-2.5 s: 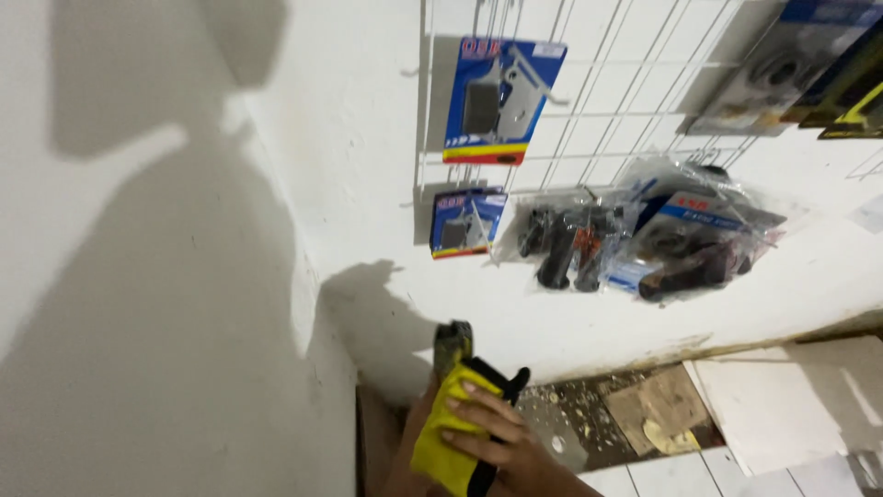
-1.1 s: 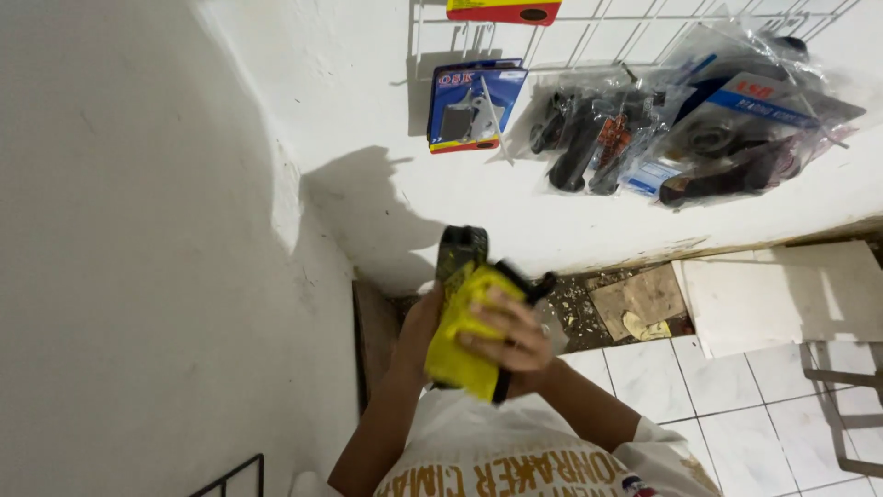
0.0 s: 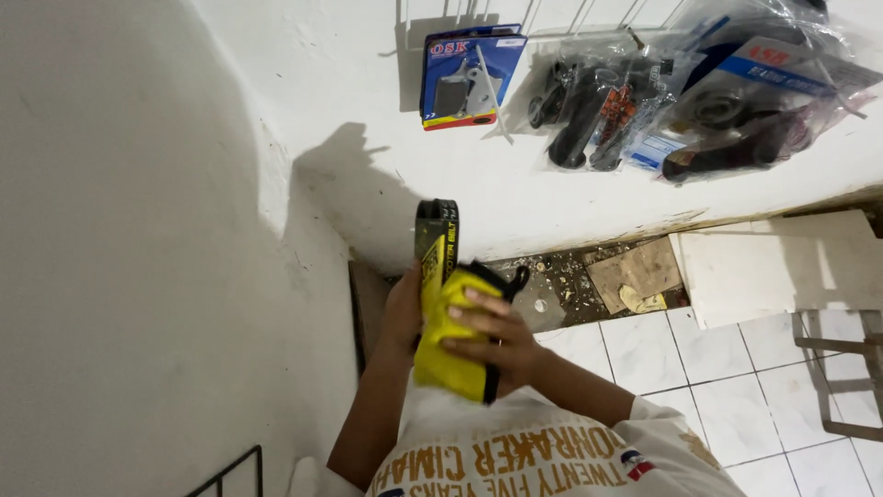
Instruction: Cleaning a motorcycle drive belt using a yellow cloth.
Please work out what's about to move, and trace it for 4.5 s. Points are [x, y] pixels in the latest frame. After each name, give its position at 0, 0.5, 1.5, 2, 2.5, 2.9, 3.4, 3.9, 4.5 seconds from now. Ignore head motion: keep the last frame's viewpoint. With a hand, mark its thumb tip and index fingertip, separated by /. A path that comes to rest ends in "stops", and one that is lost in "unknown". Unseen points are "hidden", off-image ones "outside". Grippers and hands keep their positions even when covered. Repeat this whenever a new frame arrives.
black drive belt in yellow-and-black sleeve: [436, 271] [429, 280] [433, 277] [428, 272] [442, 268] [449, 283] [445, 272] [441, 272] [451, 292]
yellow cloth with black trim: [464, 333] [456, 442] [463, 421] [455, 321] [462, 319] [487, 276] [463, 308] [463, 303] [522, 272]
left hand: [412, 261]/[445, 277] [406, 263]/[432, 269] [408, 261]/[439, 270] [407, 260]/[438, 268] [420, 266]/[448, 271] [433, 274]/[452, 270] [423, 269]/[449, 270] [417, 264]/[434, 263] [439, 285]/[430, 274]
right hand: [450, 359]/[447, 332] [536, 485]/[510, 453] [513, 471]/[472, 440] [429, 336]/[431, 319] [431, 346]/[443, 319] [444, 315]/[457, 284] [439, 364]/[433, 323] [438, 347]/[436, 314] [506, 298]/[519, 239]

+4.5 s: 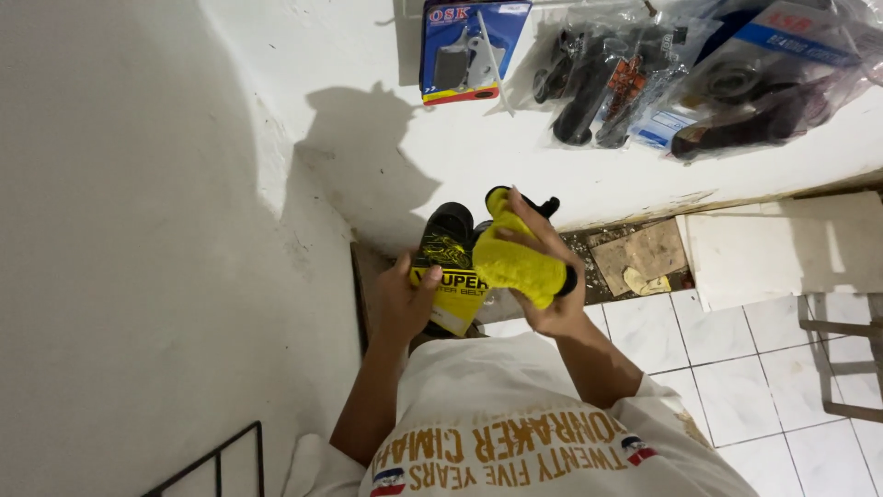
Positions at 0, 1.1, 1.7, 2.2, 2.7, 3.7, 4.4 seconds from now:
black drive belt in yellow-and-black sleeve: [450, 273] [410, 245] [400, 243] [416, 244] [437, 257] [467, 277] [462, 280]
yellow cloth with black trim: [521, 251] [445, 307] [439, 305] [447, 284] [471, 258] [523, 236] [516, 244]
left hand: [437, 267]/[429, 255] [412, 259]/[423, 252] [401, 250]/[429, 241] [391, 253]/[420, 241] [420, 257]/[436, 252] [453, 268]/[452, 253] [446, 267]/[450, 253]
right hand: [504, 278]/[518, 217] [434, 330]/[433, 303] [428, 340]/[423, 306] [431, 313]/[434, 269] [517, 266]/[490, 201] [505, 273]/[505, 245] [500, 272]/[506, 243]

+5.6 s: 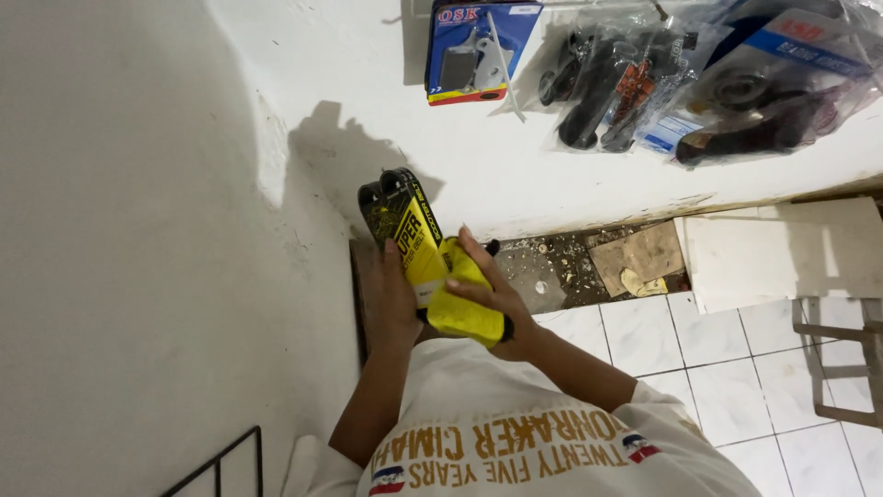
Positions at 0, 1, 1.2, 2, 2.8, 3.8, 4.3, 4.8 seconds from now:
black drive belt in yellow-and-black sleeve: [413, 246] [481, 286] [465, 282] [468, 288] [439, 246] [486, 306] [465, 276] [491, 312]
yellow cloth with black trim: [468, 293] [542, 240] [523, 257] [527, 252] [517, 287] [534, 260] [516, 273] [531, 255]
left hand: [387, 242]/[407, 237] [466, 280]/[466, 261] [452, 275]/[454, 259] [456, 281]/[454, 255] [421, 254]/[434, 239] [472, 291]/[470, 286] [440, 266]/[460, 254] [478, 294]/[487, 276]
right hand: [444, 322]/[444, 283] [527, 262]/[536, 234] [503, 280]/[526, 237] [507, 283]/[521, 243] [497, 307]/[520, 275] [510, 278]/[503, 234] [510, 274]/[529, 230] [524, 279]/[512, 233]

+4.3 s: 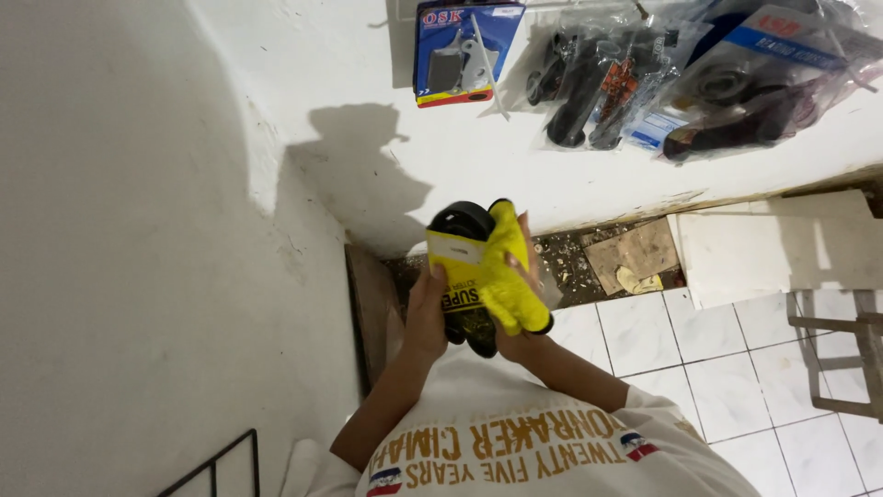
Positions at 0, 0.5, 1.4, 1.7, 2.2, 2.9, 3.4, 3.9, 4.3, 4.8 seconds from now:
black drive belt in yellow-and-black sleeve: [461, 276] [488, 312] [441, 268] [469, 292] [483, 334] [476, 302] [433, 252] [441, 250] [454, 253] [455, 248]
yellow cloth with black trim: [510, 272] [524, 253] [485, 277] [525, 256] [502, 276] [535, 255] [465, 298] [460, 280] [483, 273] [472, 275]
left hand: [436, 267]/[456, 255] [474, 294]/[483, 277] [415, 254]/[444, 251] [453, 273]/[466, 268] [474, 310]/[476, 295] [459, 281]/[466, 278] [405, 248]/[439, 245] [416, 252]/[452, 249] [427, 243]/[461, 244] [431, 247]/[459, 261]
right hand: [505, 273]/[523, 229] [518, 278]/[505, 232] [461, 302]/[462, 273] [491, 306]/[509, 241] [513, 301]/[492, 275] [537, 287]/[536, 239] [453, 327]/[457, 292] [454, 284]/[455, 274] [456, 296]/[457, 280] [445, 319]/[443, 287]

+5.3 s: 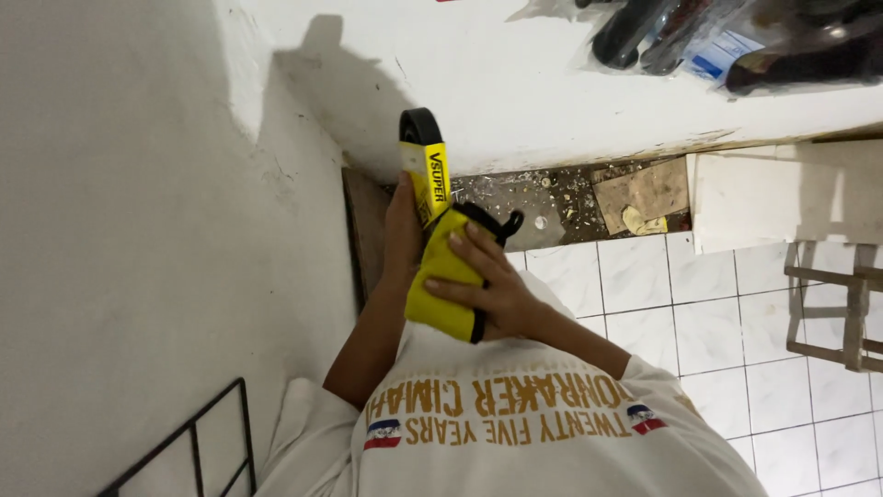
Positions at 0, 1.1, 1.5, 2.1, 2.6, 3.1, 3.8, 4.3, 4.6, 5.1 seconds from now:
black drive belt in yellow-and-black sleeve: [429, 193] [427, 192] [451, 214] [452, 220] [442, 183] [412, 179] [428, 177] [414, 162] [430, 167] [424, 166]
yellow cloth with black trim: [455, 272] [449, 287] [480, 206] [484, 195] [465, 235] [444, 292] [472, 259] [549, 182] [522, 189] [498, 227]
left hand: [401, 176]/[433, 179] [404, 175]/[439, 184] [428, 182]/[461, 191] [434, 183]/[464, 192] [415, 173]/[446, 179] [386, 172]/[427, 174] [402, 186]/[431, 174] [385, 176]/[413, 154] [410, 179]/[435, 155] [398, 181]/[428, 162]
right hand: [445, 312]/[433, 283] [451, 315]/[430, 293] [444, 243]/[452, 216] [446, 236]/[458, 199] [454, 274]/[442, 244] [451, 329]/[426, 305] [452, 290]/[453, 270] [527, 213]/[541, 187] [491, 221]/[505, 186] [477, 251]/[489, 229]

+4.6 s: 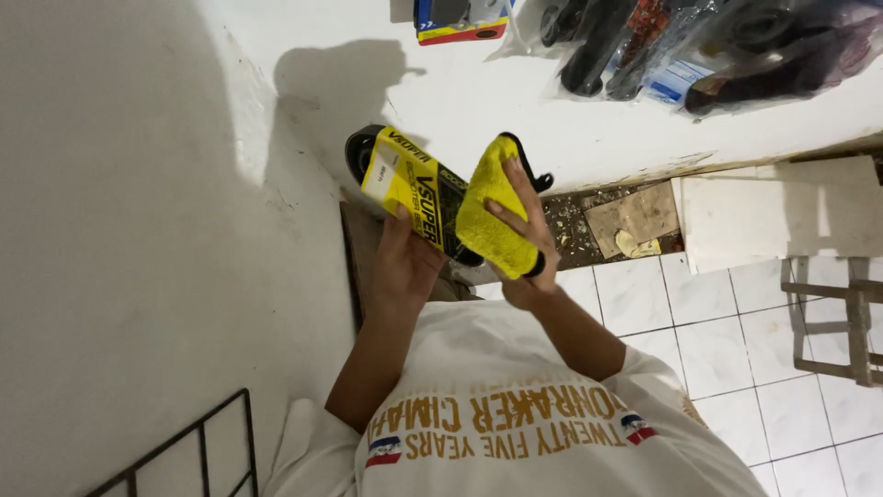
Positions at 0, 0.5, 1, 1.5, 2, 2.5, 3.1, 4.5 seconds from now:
black drive belt in yellow-and-black sleeve: [415, 193] [410, 193] [398, 198] [401, 188] [414, 192] [414, 206] [430, 204] [422, 211]
yellow cloth with black trim: [501, 207] [483, 245] [475, 271] [446, 279] [599, 193] [448, 256] [474, 222] [459, 209]
left hand: [397, 205]/[419, 182] [387, 208]/[414, 189] [368, 211]/[379, 182] [382, 205]/[409, 189] [388, 203]/[412, 184] [405, 219]/[434, 208] [392, 224]/[430, 202] [385, 218]/[419, 202]
right hand: [475, 240]/[484, 205] [466, 269]/[474, 247] [487, 293]/[471, 267] [449, 299]/[435, 270] [580, 219]/[594, 182] [439, 297]/[435, 263] [455, 259]/[452, 223] [429, 255]/[430, 210]

